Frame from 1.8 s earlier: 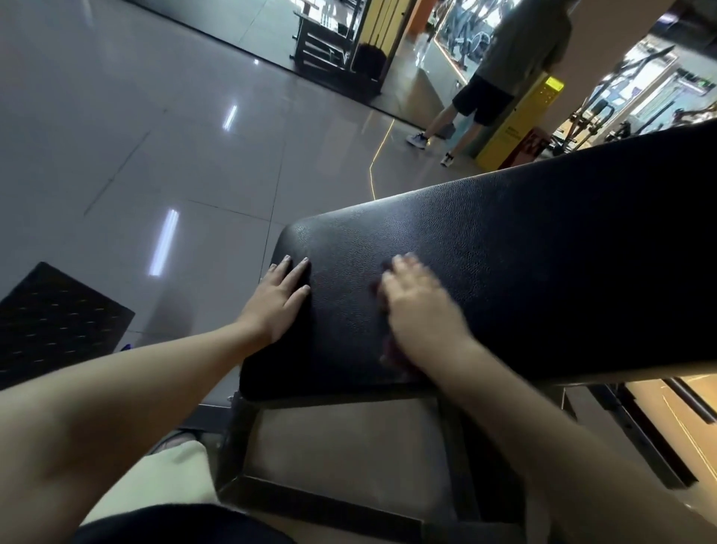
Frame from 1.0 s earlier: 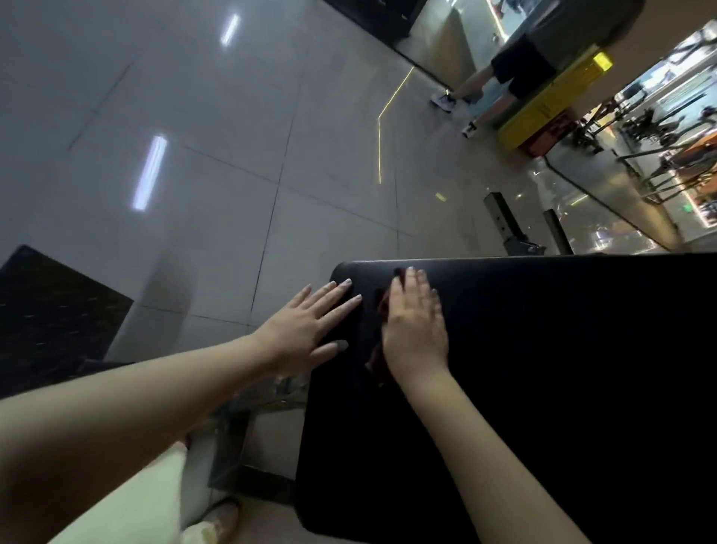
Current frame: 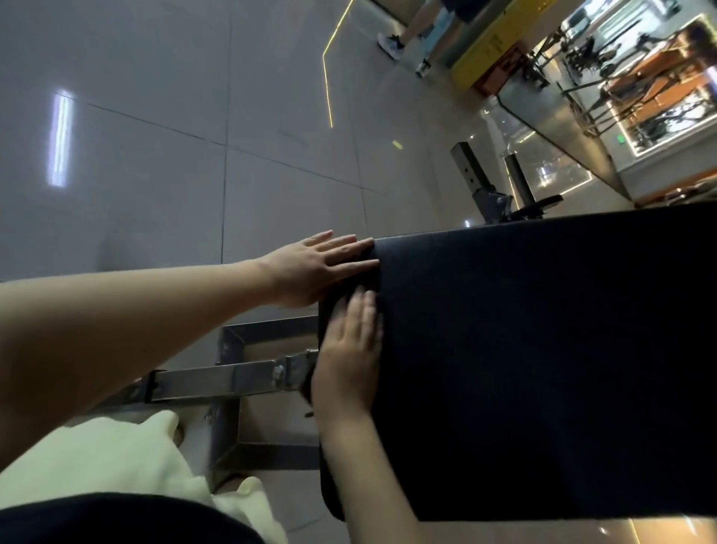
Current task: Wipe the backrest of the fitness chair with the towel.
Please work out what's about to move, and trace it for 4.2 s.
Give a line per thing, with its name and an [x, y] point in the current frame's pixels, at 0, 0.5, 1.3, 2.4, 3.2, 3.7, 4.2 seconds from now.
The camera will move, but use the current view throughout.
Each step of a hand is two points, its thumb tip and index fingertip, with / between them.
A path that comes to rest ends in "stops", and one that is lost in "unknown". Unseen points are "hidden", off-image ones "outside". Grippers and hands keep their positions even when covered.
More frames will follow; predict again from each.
dark red towel: [317, 365] [468, 363] [514, 471] outside outside outside outside
left hand: [336, 284]/[371, 257] [395, 342]/[434, 317] [485, 426]/[537, 413] outside outside outside outside
right hand: [339, 343]/[347, 304] [483, 369]/[511, 329] [490, 479]/[569, 474] outside outside outside outside

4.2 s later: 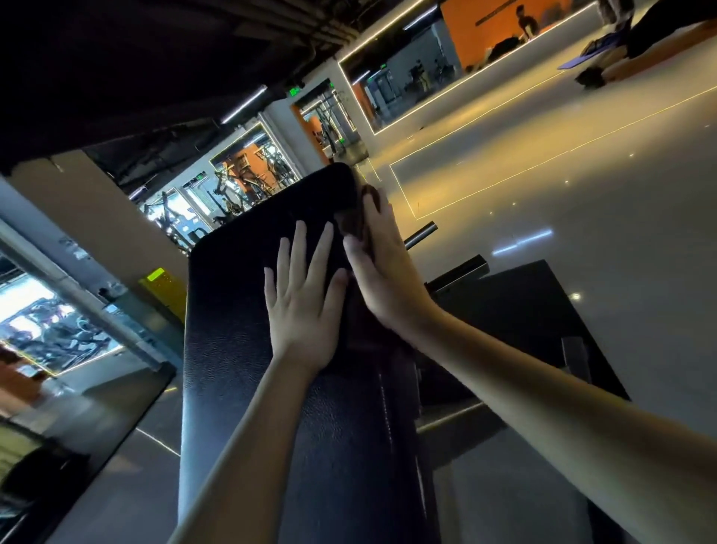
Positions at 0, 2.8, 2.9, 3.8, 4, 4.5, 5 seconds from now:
dark red towel: [357, 241] hidden [368, 272] [365, 252] [382, 299] [373, 327] [398, 370]

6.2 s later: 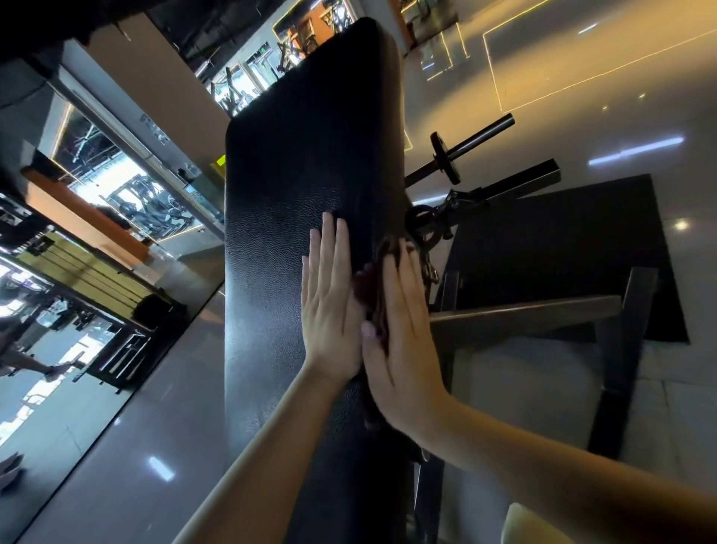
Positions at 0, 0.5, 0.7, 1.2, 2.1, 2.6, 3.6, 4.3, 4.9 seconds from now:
dark red towel: [373, 308] [395, 216] [392, 304] [386, 264] [384, 431] [388, 328] [381, 393] [385, 303] [376, 312]
left hand: [354, 270]/[335, 225] [354, 272]/[333, 224] [354, 278]/[330, 231] [353, 301]/[331, 253] [354, 382]/[344, 321] [358, 370]/[359, 312] [352, 368]/[350, 306] stops
right hand: [367, 313]/[389, 255] [385, 217]/[409, 172] [382, 305]/[403, 254] [376, 269]/[404, 216] [372, 443]/[398, 374] [352, 280]/[393, 229] [362, 390]/[401, 331] [366, 296]/[394, 251] [355, 307]/[394, 258]

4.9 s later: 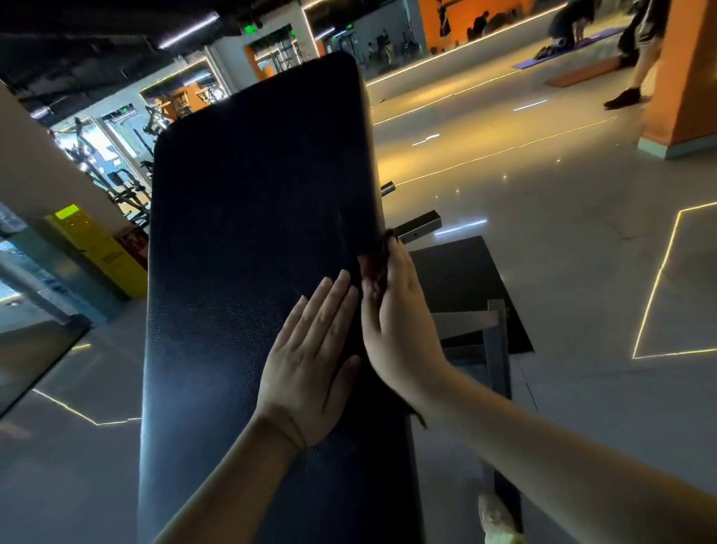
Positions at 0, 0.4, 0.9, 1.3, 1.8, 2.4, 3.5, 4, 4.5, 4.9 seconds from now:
dark red towel: [375, 286] [388, 341] [370, 240] [393, 378] [370, 265] [396, 416] hidden hidden [381, 344] outside
left hand: [355, 343]/[350, 286] [356, 342]/[349, 286] [351, 343]/[350, 285] [347, 349]/[325, 299] [343, 356]/[323, 302] [354, 384]/[324, 329] unknown
right hand: [361, 278]/[385, 237] [375, 348]/[395, 291] [357, 225]/[372, 196] [376, 381]/[395, 320] [358, 240]/[379, 207] [376, 414]/[400, 350] unknown

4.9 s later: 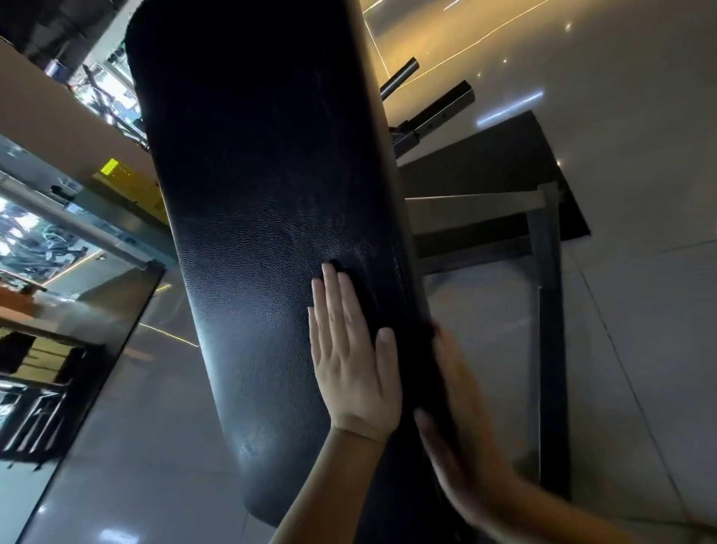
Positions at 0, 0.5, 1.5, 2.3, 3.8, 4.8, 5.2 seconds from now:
dark red towel: [437, 409] [396, 251] [407, 306] [432, 388] outside [286, 42] [236, 56]
left hand: [378, 319]/[336, 275] [376, 323]/[335, 275] [389, 383]/[347, 333] [388, 353]/[349, 306] outside [253, 96]/[204, 83] [249, 115]/[205, 110]
right hand: [412, 396]/[432, 331] [369, 214]/[398, 160] [389, 280]/[410, 231] [411, 376]/[429, 319] outside [288, 43]/[231, 62] [192, 44]/[168, 19]

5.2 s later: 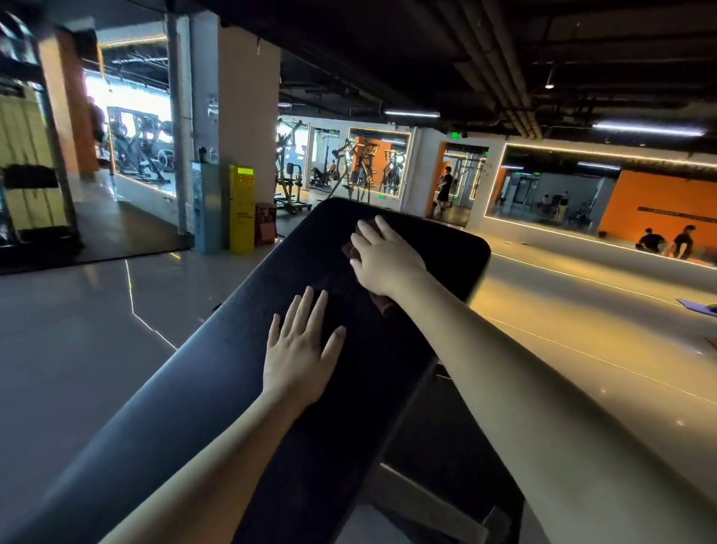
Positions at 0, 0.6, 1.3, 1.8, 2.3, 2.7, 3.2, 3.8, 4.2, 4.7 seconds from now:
dark red towel: [367, 275] [357, 244] [342, 243] [222, 321] [322, 271] [261, 378] [356, 306] [371, 340] [218, 473] [293, 374]
left hand: [338, 328]/[321, 285] [307, 332]/[288, 299] [294, 337]/[260, 314] [252, 394]/[227, 353] [241, 416]/[215, 374] [236, 431]/[211, 387] [231, 437]/[207, 394] [218, 461]/[199, 407] [167, 510]/[152, 450] [137, 542]/[124, 478]
right hand: [352, 253]/[354, 228] [354, 222]/[353, 201] [329, 228]/[325, 208] [221, 310]/[215, 289] [323, 259]/[327, 225] [263, 349]/[257, 312] [356, 291]/[370, 253] [362, 318]/[367, 275] [213, 437]/[223, 385] [276, 350]/[282, 308]

